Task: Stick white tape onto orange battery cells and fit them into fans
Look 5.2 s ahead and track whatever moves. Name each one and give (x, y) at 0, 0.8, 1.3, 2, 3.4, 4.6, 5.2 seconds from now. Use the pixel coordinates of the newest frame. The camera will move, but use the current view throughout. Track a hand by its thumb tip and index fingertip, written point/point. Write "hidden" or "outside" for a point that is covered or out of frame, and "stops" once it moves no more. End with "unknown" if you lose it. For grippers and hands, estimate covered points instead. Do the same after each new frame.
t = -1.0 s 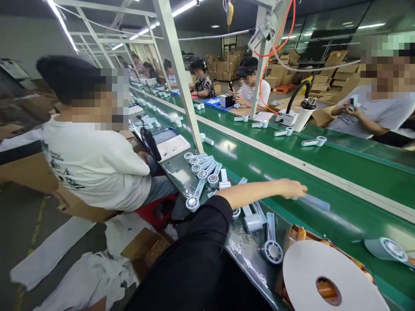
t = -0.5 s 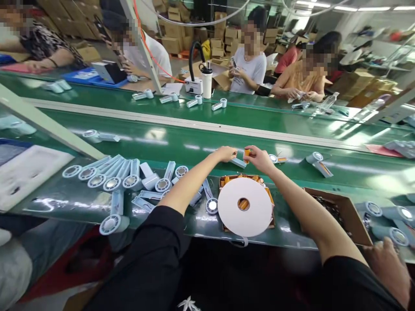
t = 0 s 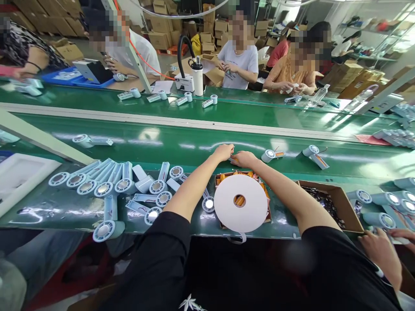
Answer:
white tape roll: (241, 202) (223, 193) (229, 199) (235, 197) (234, 189) stops
light blue handheld fan: (246, 159) (286, 164) stops
light blue handheld fan: (207, 200) hidden hidden hidden (219, 152) (230, 154) (253, 160)
orange battery cell: (257, 154) (294, 162) stops
orange battery cell: hidden (270, 204) (280, 204) (281, 208) (302, 181) hidden (260, 164)
left hand: (233, 150)/(233, 151) (222, 220)/(223, 199) (226, 221)/(231, 207) (252, 220)/(242, 196) (203, 156)/(214, 155) (230, 150)/(229, 151) (225, 217)/(237, 194)
right hand: (232, 162)/(231, 159) (269, 205)/(271, 198) (278, 213)/(286, 219) (271, 210)/(277, 204) (293, 184)/(317, 176) (233, 161)/(231, 157) (262, 213)/(262, 209)

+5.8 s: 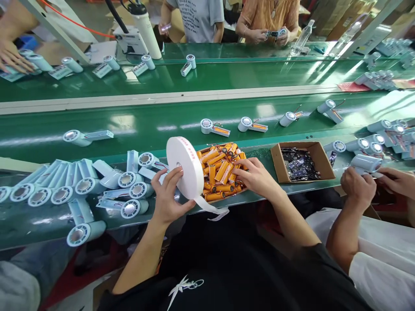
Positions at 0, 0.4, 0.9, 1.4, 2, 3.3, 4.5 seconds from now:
white tape roll: (185, 168) (197, 170) (199, 170) (204, 171) (225, 177) stops
light blue handheld fan: (152, 162) (152, 162) (152, 162) (152, 162) (153, 165) (195, 132) (199, 127)
orange battery cell: (236, 171) (255, 168) (238, 176) (252, 164) (293, 194) (280, 171) (204, 124)
left hand: (194, 196)/(184, 173) (200, 193)/(199, 175) (204, 190)/(202, 175) (218, 193)/(210, 173) (170, 171)/(166, 170) (189, 134)/(193, 133) (203, 122)/(204, 121)
right hand: (238, 175)/(232, 173) (256, 169)/(258, 152) (238, 177)/(236, 170) (247, 165)/(247, 159) (294, 188)/(307, 176) (277, 169)/(300, 161) (213, 125)/(212, 121)

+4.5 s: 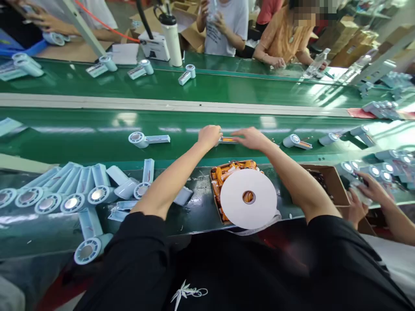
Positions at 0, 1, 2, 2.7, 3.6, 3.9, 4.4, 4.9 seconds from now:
white tape roll: (248, 198) (203, 179) (220, 191) (228, 187) (245, 198) stops
light blue handheld fan: (219, 139) (279, 155) stops
light blue handheld fan: (148, 139) (148, 139) (148, 139) (148, 139) (191, 139) (208, 140) (224, 147) (229, 148)
orange battery cell: (228, 139) (280, 149) stops
orange battery cell: hidden (302, 207) (379, 261) (311, 226) (364, 248) (341, 202) (243, 147) (239, 147)
left hand: (225, 135)/(224, 134) (209, 207)/(205, 186) (209, 211)/(225, 199) (213, 207)/(235, 197) (197, 143)/(196, 138) (206, 143)/(208, 140) (220, 147)/(221, 148) (226, 149)/(227, 148)
right hand: (236, 140)/(233, 135) (265, 202)/(258, 194) (285, 204)/(287, 196) (264, 209)/(260, 189) (309, 204)/(319, 197) (297, 177)/(314, 169) (238, 145)/(236, 137) (236, 148)/(233, 141)

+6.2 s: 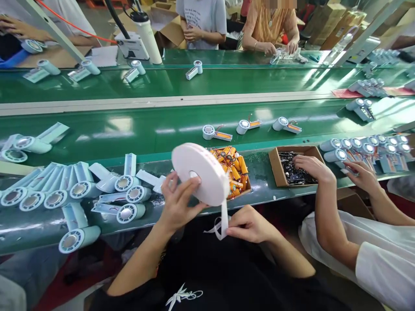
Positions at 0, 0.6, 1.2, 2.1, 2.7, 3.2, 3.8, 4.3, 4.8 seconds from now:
white tape roll: (200, 174) (190, 172) (199, 175) (220, 174) (234, 201) (219, 184) stops
light blue handheld fan: (153, 181) (153, 181) (153, 181) (153, 181) (153, 181) (158, 185) (198, 136) (201, 140) (206, 138)
orange battery cell: hidden (253, 161) (250, 176) (291, 160) (319, 155) (293, 180) (268, 146) (208, 131) (211, 130)
left hand: (202, 196)/(198, 180) (201, 195)/(193, 180) (206, 198)/(203, 182) (235, 206)/(222, 181) (233, 219)/(236, 202) (168, 195)/(166, 180) (186, 141)/(198, 139) (202, 138)/(202, 138) (208, 133)/(203, 132)
right hand: (226, 237)/(225, 239) (251, 162)/(255, 150) (244, 182)/(248, 167) (282, 165)/(299, 149) (298, 160)/(314, 149) (286, 182)/(308, 173) (262, 151)/(276, 136) (208, 134)/(206, 127) (205, 144)/(205, 140)

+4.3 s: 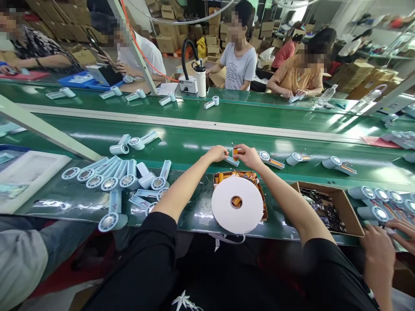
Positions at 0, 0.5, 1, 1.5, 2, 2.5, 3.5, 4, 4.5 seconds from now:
white tape roll: (237, 204) (237, 204) (234, 208) (213, 186) (212, 188) (207, 184) (239, 204) (241, 200) (241, 200)
light blue handheld fan: (228, 159) (237, 158) (254, 157) stops
light blue handheld fan: (142, 141) (142, 141) (142, 141) (142, 141) (142, 141) (142, 141) (142, 141) (167, 143) (227, 156)
orange battery cell: (236, 153) (258, 157) (292, 163) stops
orange battery cell: hidden hidden hidden hidden (254, 179) (261, 185) (340, 183) (299, 206) (269, 163)
left hand: (227, 157)/(227, 157) (234, 154)/(230, 153) (222, 228)/(237, 200) (216, 212)/(214, 190) (215, 214)/(212, 192) (210, 204)/(213, 189) (231, 236)/(243, 213) (182, 139)/(177, 134) (224, 158)/(225, 157)
right hand: (235, 155)/(234, 149) (229, 163)/(230, 159) (287, 210)/(281, 206) (256, 183)/(248, 172) (249, 182)/(240, 172) (253, 191)/(252, 180) (330, 183)/(330, 180) (300, 206)/(310, 202) (265, 159)/(268, 154)

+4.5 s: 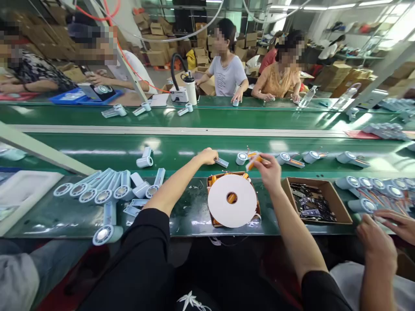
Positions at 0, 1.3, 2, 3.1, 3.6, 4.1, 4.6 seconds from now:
white tape roll: (232, 200) (232, 200) (222, 195) (200, 184) (205, 188) (208, 189) (211, 190)
light blue handheld fan: (218, 160) hidden (249, 166) stops
orange battery cell: hidden hidden hidden (237, 191) (253, 188) (250, 197) (259, 195)
left hand: (217, 162)/(218, 161) (226, 153)/(226, 154) (225, 219)/(226, 199) (211, 208)/(202, 188) (207, 211)/(207, 192) (204, 209)/(214, 195) (221, 212)/(223, 195)

